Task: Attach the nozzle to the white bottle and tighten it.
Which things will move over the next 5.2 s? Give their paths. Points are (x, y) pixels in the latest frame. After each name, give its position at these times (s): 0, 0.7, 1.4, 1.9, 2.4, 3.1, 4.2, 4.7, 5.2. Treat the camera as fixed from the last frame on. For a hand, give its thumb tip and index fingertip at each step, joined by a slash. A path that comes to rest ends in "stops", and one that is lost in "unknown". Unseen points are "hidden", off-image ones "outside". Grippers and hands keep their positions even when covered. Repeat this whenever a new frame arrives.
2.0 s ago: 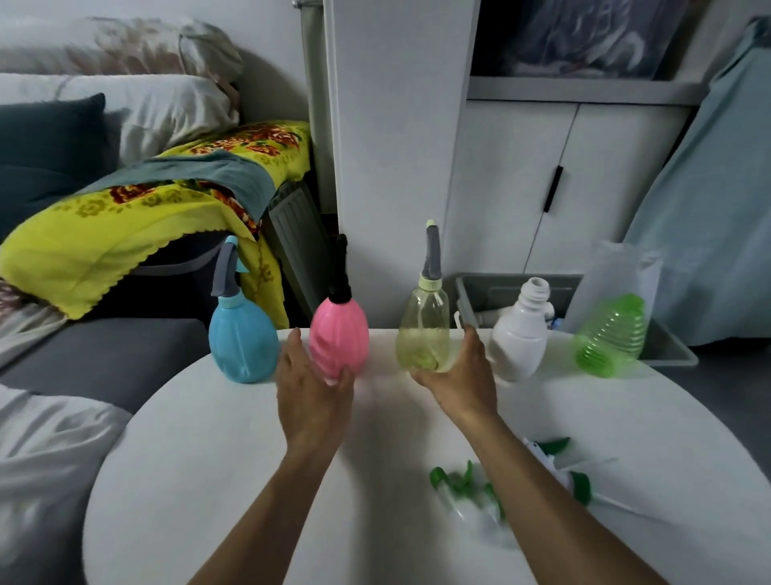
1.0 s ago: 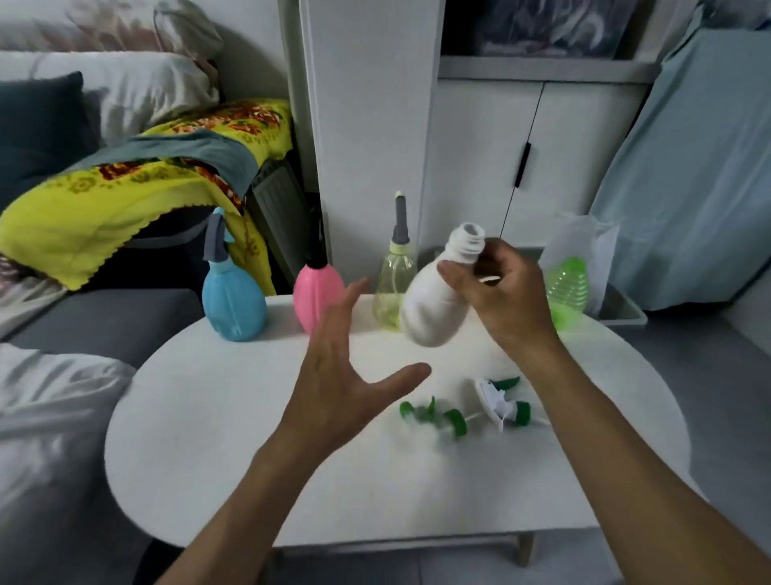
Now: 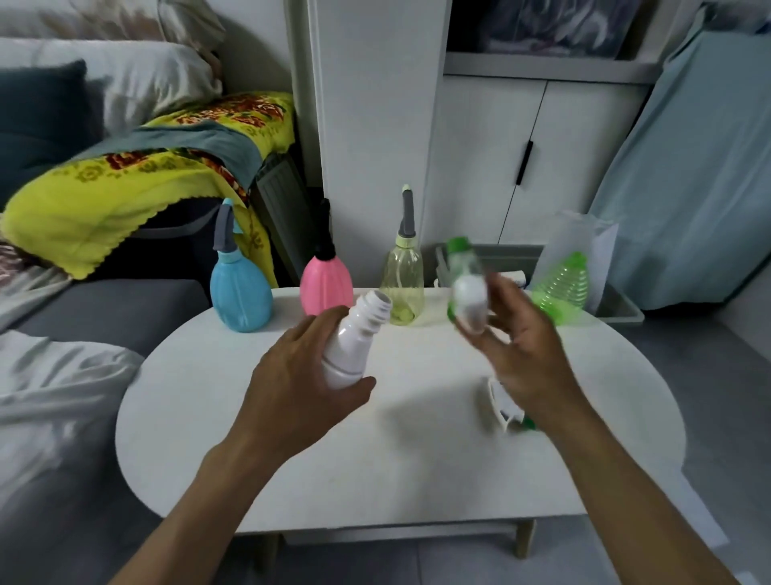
white plastic bottle: (346, 352) (356, 367) (345, 368) (365, 383) (353, 403) (338, 420) (340, 419) (341, 417) (362, 431)
translucent spray nozzle with green tip: (467, 289) (570, 262) (568, 267) (475, 312) (443, 360) (432, 401) (432, 398) (433, 397) (462, 378)
left hand: (374, 387)/(350, 315) (376, 403)/(364, 335) (363, 401)/(347, 336) (381, 417)/(376, 348) (358, 434)/(372, 369) (345, 455)/(369, 385) (345, 452)/(369, 383) (344, 452)/(366, 383) (367, 486)/(380, 392)
right hand: (462, 315)/(472, 271) (559, 280)/(548, 258) (556, 283)/(547, 261) (461, 327)/(479, 281) (428, 381)/(445, 337) (404, 428)/(406, 389) (400, 415)/(409, 358) (399, 425)/(407, 358) (437, 411)/(437, 336)

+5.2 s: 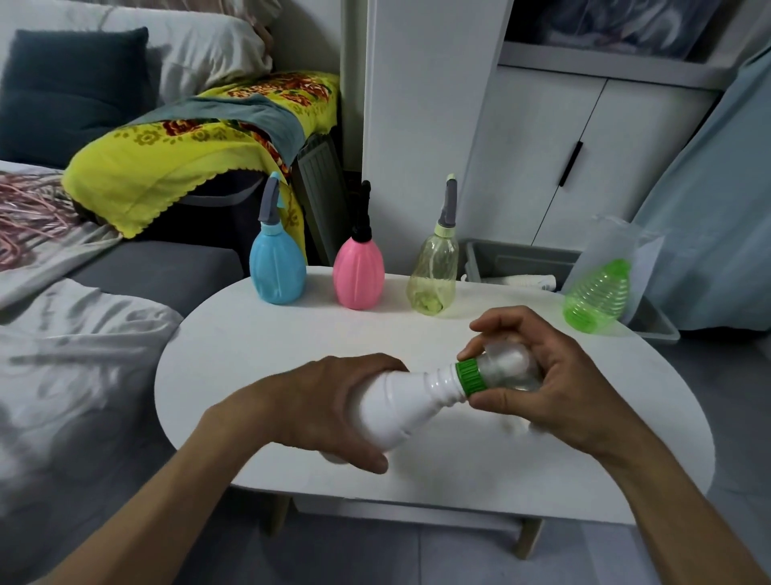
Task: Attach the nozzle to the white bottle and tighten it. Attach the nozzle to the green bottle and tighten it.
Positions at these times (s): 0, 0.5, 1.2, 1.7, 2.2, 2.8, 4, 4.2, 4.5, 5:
white plastic bottle: (389, 409) (469, 389) (501, 416) (511, 400) (498, 416) (511, 404) (528, 271) (509, 277) (511, 276) (517, 279)
translucent spray nozzle with green tip: (498, 368) (565, 328) (616, 310) (603, 310) (595, 310) (609, 304) (574, 201) (536, 213) stops
left hand: (392, 461)/(410, 374) (463, 459)/(454, 355) (499, 477)/(487, 390) (517, 484)/(494, 382) (487, 488)/(487, 401) (496, 475)/(486, 387) (440, 352)/(413, 293) (437, 353)/(414, 291) (443, 357)/(423, 297) (453, 369)/(445, 310)
right hand: (468, 398)/(475, 324) (512, 316)/(508, 326) (523, 333)/(546, 355) (509, 326)/(529, 338) (497, 345)/(521, 356) (507, 340)/(537, 357) (519, 263)/(537, 255) (500, 274)/(519, 265) (491, 281)/(516, 267) (607, 286)/(665, 272)

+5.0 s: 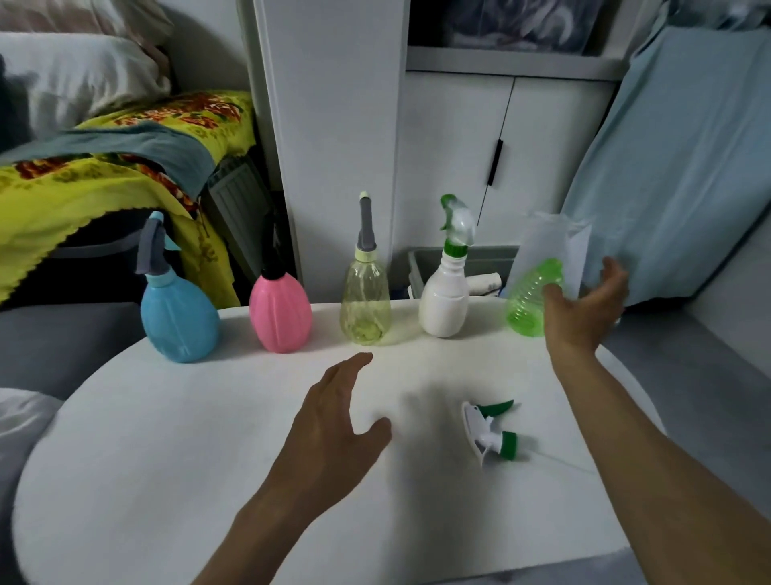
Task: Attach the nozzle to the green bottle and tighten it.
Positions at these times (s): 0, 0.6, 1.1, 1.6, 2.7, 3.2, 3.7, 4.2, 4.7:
green ribbed bottle: (532, 299) (533, 288) (344, 413) (324, 409) (350, 410) (338, 418) (315, 432) (316, 439) (317, 449)
white spray nozzle with dark green trigger: (485, 432) (485, 432) (485, 432) (480, 433) (496, 322) (446, 350) (429, 388) (407, 416) (426, 437)
left hand: (388, 418)/(371, 350) (403, 421)/(376, 344) (388, 496)/(350, 362) (363, 477)/(327, 358) (371, 475)/(347, 357) (333, 472)/(337, 362) (303, 488)/(326, 375) (292, 495)/(328, 385) (306, 506)/(336, 392)
right hand: (542, 289)/(596, 267) (511, 288)/(540, 274) (459, 394)/(464, 379) (483, 440)/(487, 422) (479, 360)/(475, 325) (423, 391)/(460, 309) (407, 431)/(402, 366) (389, 437)/(380, 385) (386, 462)/(387, 421)

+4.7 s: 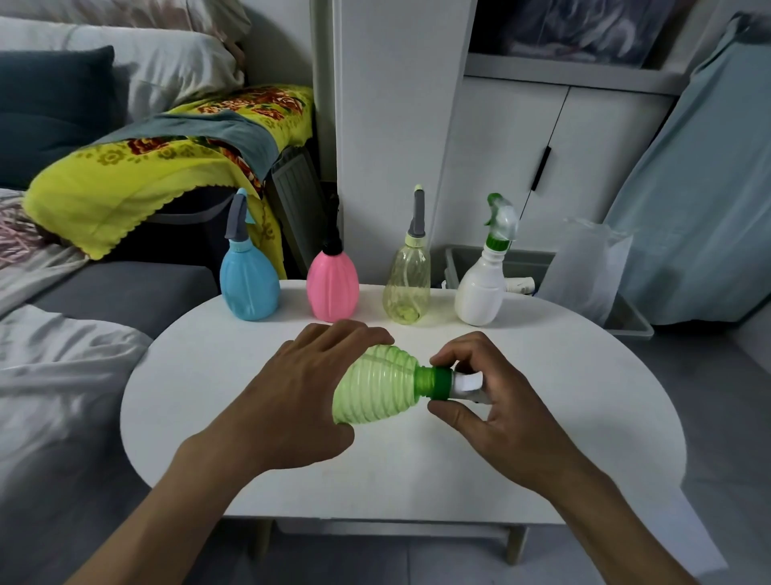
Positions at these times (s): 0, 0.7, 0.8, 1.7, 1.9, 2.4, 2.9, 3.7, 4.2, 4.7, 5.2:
green ribbed bottle: (372, 385) (378, 387) (378, 383) (379, 382) (382, 386) (378, 382) (385, 383) (419, 438) (446, 410) (470, 423) (476, 424)
white spray nozzle with dark green trigger: (463, 385) (459, 387) (460, 386) (459, 385) (462, 389) (459, 385) (467, 385) (490, 297) (532, 306) (565, 312) (563, 313)
left hand: (357, 432)/(391, 342) (355, 434)/(392, 342) (355, 431)/(393, 340) (353, 428)/(392, 338) (355, 431)/(394, 340) (352, 432)/(390, 338) (363, 429)/(399, 338) (411, 366)/(451, 399) (446, 416)/(452, 392) (477, 431)/(472, 396) (487, 446)/(476, 406)
right hand: (426, 404)/(431, 369) (427, 396)/(432, 361) (423, 400)/(433, 358) (423, 392)/(434, 348) (426, 389)/(435, 346) (418, 395)/(434, 346) (430, 395)/(450, 347) (492, 328)/(439, 317) (502, 331)/(477, 326) (512, 327)/(525, 362) (510, 322)/(533, 361)

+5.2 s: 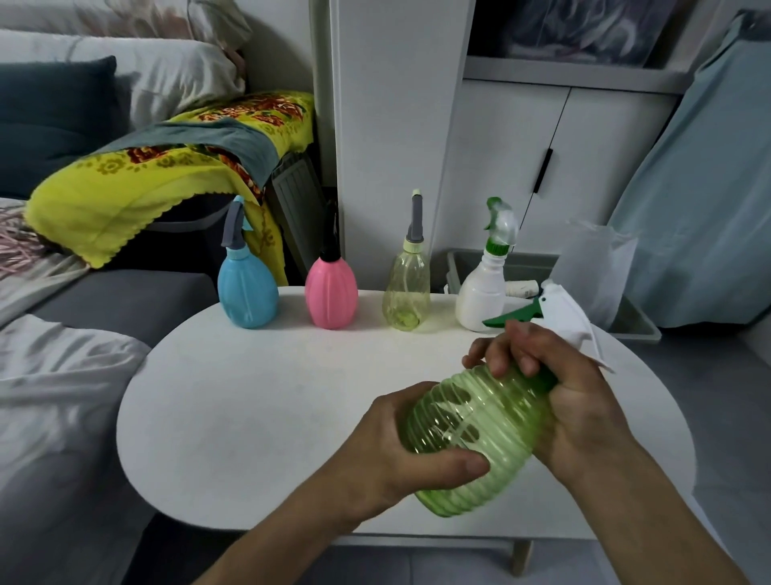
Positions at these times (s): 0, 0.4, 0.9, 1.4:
green ribbed bottle: (472, 438) (464, 459) (457, 437) (582, 304)
white spray nozzle with dark green trigger: (560, 323) (548, 332) (525, 320) (647, 217)
left hand: (484, 462)/(473, 418) (479, 473)/(480, 428) (465, 452)/(446, 388) (426, 397)/(413, 360)
right hand: (506, 332)/(531, 372) (502, 348)/(525, 386) (472, 349)/(457, 359) (555, 296)/(583, 278)

